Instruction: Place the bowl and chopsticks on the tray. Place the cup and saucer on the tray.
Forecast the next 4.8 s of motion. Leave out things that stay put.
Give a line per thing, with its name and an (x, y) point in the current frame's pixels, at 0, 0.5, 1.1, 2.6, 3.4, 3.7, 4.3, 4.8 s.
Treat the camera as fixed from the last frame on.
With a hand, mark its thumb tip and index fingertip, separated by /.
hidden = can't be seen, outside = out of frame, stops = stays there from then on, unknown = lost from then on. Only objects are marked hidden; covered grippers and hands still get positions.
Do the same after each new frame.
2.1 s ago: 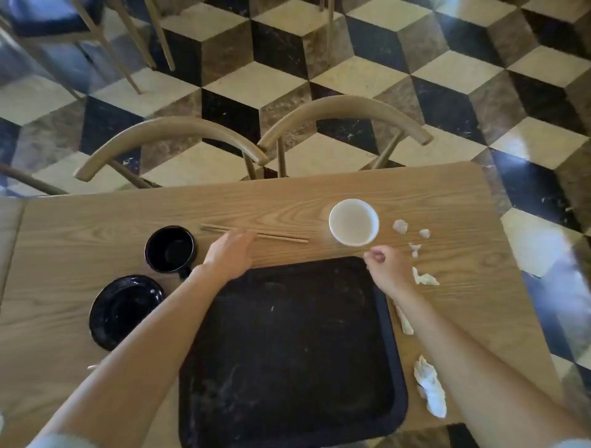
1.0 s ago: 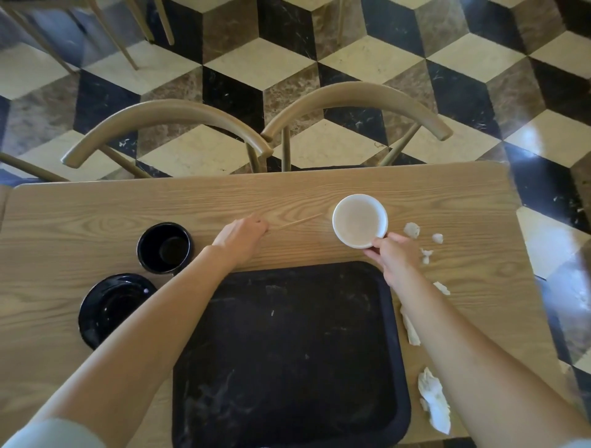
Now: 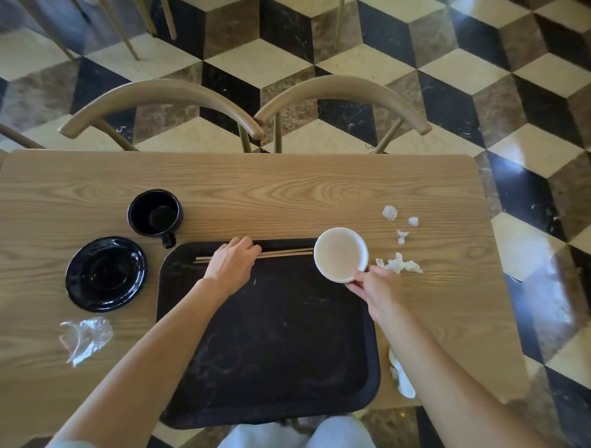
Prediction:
black cup: (155, 213) (155, 213) (155, 213) (155, 213) (152, 213) (153, 209) (181, 203) (224, 246)
black saucer: (106, 273) (106, 273) (106, 273) (106, 273) (112, 274) (110, 272) (150, 276) (191, 291)
left hand: (248, 262)/(254, 255) (236, 266)/(250, 260) (243, 264)/(254, 259) (140, 323)/(142, 321) (70, 295)/(74, 288) (67, 290)/(69, 283) (113, 296)/(114, 290) (168, 321)/(166, 315)
right hand: (351, 277)/(354, 273) (349, 280)/(351, 269) (344, 275)/(348, 268) (235, 282)/(234, 269) (158, 241)/(154, 245) (151, 237)/(152, 244) (179, 236)/(182, 238) (227, 280)/(229, 278)

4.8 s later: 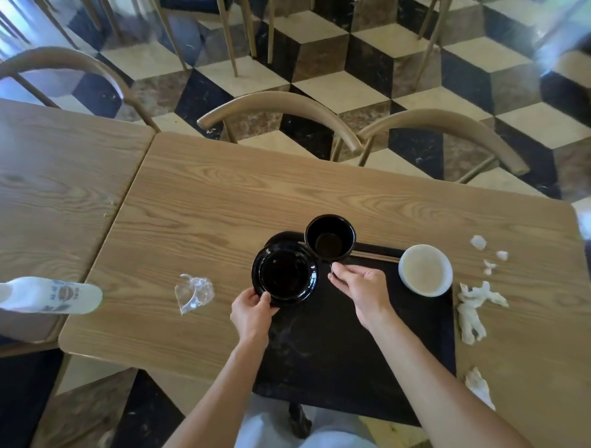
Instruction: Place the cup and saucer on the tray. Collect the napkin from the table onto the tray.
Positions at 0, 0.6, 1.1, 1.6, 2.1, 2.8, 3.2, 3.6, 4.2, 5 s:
black cup: (330, 238) (304, 265) (296, 266) stops
clear plastic wrapper: (194, 293) (194, 293) (194, 293) (194, 293) (194, 293) (194, 293) (194, 293) (194, 293) (206, 305) (363, 327)
crumpled white napkin: (479, 387) (479, 387) (479, 387) (479, 387) (479, 387) (479, 387) (479, 387) (473, 390) (463, 393) (463, 332)
left hand: (267, 294)/(264, 289) (276, 302)/(269, 299) (277, 301)/(271, 299) (278, 300)/(271, 297) (279, 297)/(273, 295) (278, 294)/(279, 296) (315, 334)/(315, 326) (247, 323)/(247, 312) (207, 321)/(208, 299) (366, 329)/(370, 309)
right hand: (334, 267)/(333, 266) (308, 295)/(307, 294) (291, 295)/(288, 294) (283, 292)/(281, 296) (285, 291)/(282, 293) (291, 290)/(287, 294) (358, 326)/(356, 315) (463, 398)/(467, 359) (467, 409)/(462, 384) (473, 346)/(468, 333)

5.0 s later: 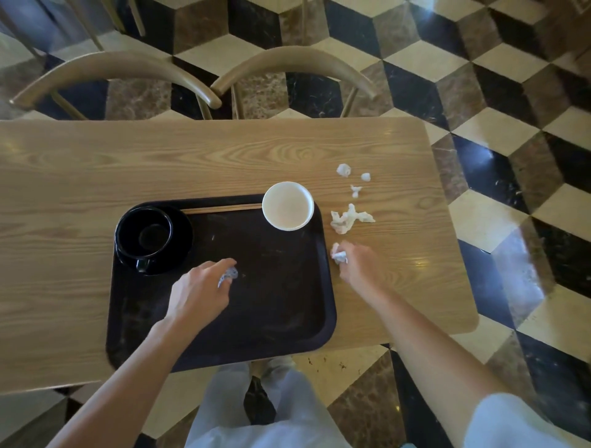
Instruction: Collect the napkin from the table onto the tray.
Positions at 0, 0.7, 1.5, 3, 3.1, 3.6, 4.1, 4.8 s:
clear plastic wrapper: (227, 275) (215, 280) (118, 297) hidden hidden hidden hidden hidden
crumpled white napkin: (339, 255) (343, 228) (290, 290) (304, 284) stops
small white tissue wad: hidden hidden hidden (392, 170) (389, 162) (377, 168) (376, 166) (344, 195)
left hand: (228, 276)/(232, 256) (213, 281)/(215, 264) (154, 338)/(149, 299) (311, 168)/(316, 149) (316, 166)/(319, 151) (320, 158)/(322, 138) stops
right hand: (344, 264)/(339, 254) (344, 239)/(343, 228) (286, 314)/(282, 287) (404, 170)/(396, 163) (400, 164)/(393, 158) (391, 182)/(383, 178) (385, 177)/(383, 170) (358, 196)/(347, 194)

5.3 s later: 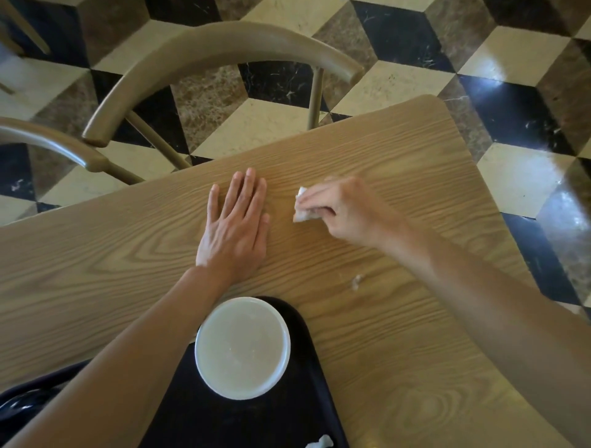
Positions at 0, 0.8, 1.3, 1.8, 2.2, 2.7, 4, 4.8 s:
crumpled white napkin: (320, 442) (320, 442) (320, 442) (320, 442) (320, 442) (320, 442) outside (300, 446)
small white tissue wad: (305, 206) (337, 245) (340, 183) (375, 192) (369, 264) (369, 368) outside hidden
left hand: (265, 214)/(259, 178) (265, 214)/(258, 178) (266, 214)/(258, 178) (271, 217)/(258, 178) (272, 217)/(260, 178) (234, 239)/(236, 242) outside outside
right hand: (312, 209)/(302, 213) (349, 248)/(333, 247) (355, 184)/(338, 185) (393, 194)/(373, 189) (388, 269)/(373, 262) (379, 355)/(360, 360) outside (329, 412)/(333, 380)

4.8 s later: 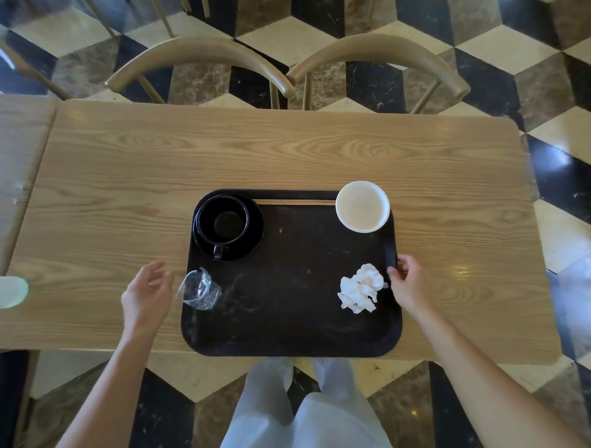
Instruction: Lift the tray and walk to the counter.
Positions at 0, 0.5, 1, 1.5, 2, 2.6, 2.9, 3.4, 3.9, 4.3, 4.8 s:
white bowl: (362, 207) (362, 207) (361, 207) (366, 205) (412, 208) (563, 299) outside outside outside outside outside
wooden chopsticks: (287, 201) (292, 203) (294, 201) (294, 191) (316, 181) (403, 211) (456, 270) (547, 419) outside outside outside
black cup: (223, 221) (223, 221) (223, 220) (223, 216) (234, 209) (311, 236) (374, 287) outside outside outside outside
black saucer: (228, 227) (229, 228) (229, 227) (230, 224) (241, 219) (310, 248) (362, 294) (469, 428) outside outside outside
black tray: (293, 271) (297, 273) (299, 274) (299, 265) (316, 269) (373, 329) (393, 388) outside outside outside outside
clear plastic wrapper: (200, 290) (226, 289) (225, 289) (227, 285) (233, 293) (271, 350) (295, 387) outside outside outside outside
crumpled white napkin: (362, 288) (364, 290) (364, 290) (367, 286) (400, 304) (487, 416) outside outside outside outside outside
left hand: (170, 273)/(167, 263) (194, 271)/(192, 267) (192, 267)/(188, 282) (194, 264)/(189, 273) (197, 265)/(190, 276) (233, 285)/(223, 295) (269, 298)/(253, 305) (348, 348)/(320, 344) outside outside outside
right hand: (391, 269)/(396, 258) (386, 260)/(397, 259) (388, 258)/(392, 269) (393, 256)/(398, 261) (438, 273)/(441, 275) (585, 414)/(577, 411) outside outside outside outside outside

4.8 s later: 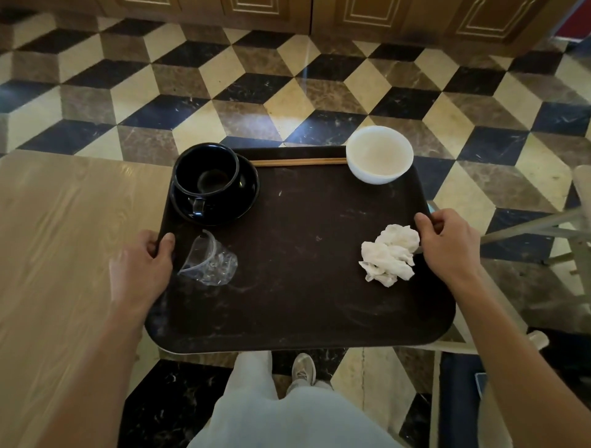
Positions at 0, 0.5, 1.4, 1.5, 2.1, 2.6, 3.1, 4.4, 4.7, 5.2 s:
white bowl: (380, 154) (346, 106) (300, 32) (302, 24) outside outside outside outside outside outside
wooden chopsticks: (289, 163) (266, 110) (237, 39) (239, 33) outside outside outside outside outside outside
black cup: (206, 171) (189, 111) (173, 38) (177, 32) outside outside outside outside outside outside
black saucer: (214, 188) (196, 127) (178, 52) (182, 46) (207, 4) outside outside outside outside outside
black tray: (298, 247) (269, 189) (238, 107) (242, 99) (263, 51) (254, 21) outside outside outside outside
clear plastic wrapper: (210, 260) (187, 193) (169, 106) (175, 99) (205, 52) (200, 19) outside outside outside outside
crumpled white napkin: (389, 255) (348, 199) (301, 109) (303, 100) (321, 47) (306, 16) outside outside outside outside
left hand: (167, 233)/(164, 250) (154, 167)/(151, 181) (143, 86)/(142, 98) (148, 79)/(147, 91) (178, 38)/(176, 51) (177, 5)/(175, 18) outside outside outside outside
right hand: (421, 213)/(425, 220) (381, 168)/(385, 177) (334, 89)/(341, 100) (336, 80)/(341, 91) (346, 31)/(350, 42) (330, 3)/(334, 14) outside outside outside outside

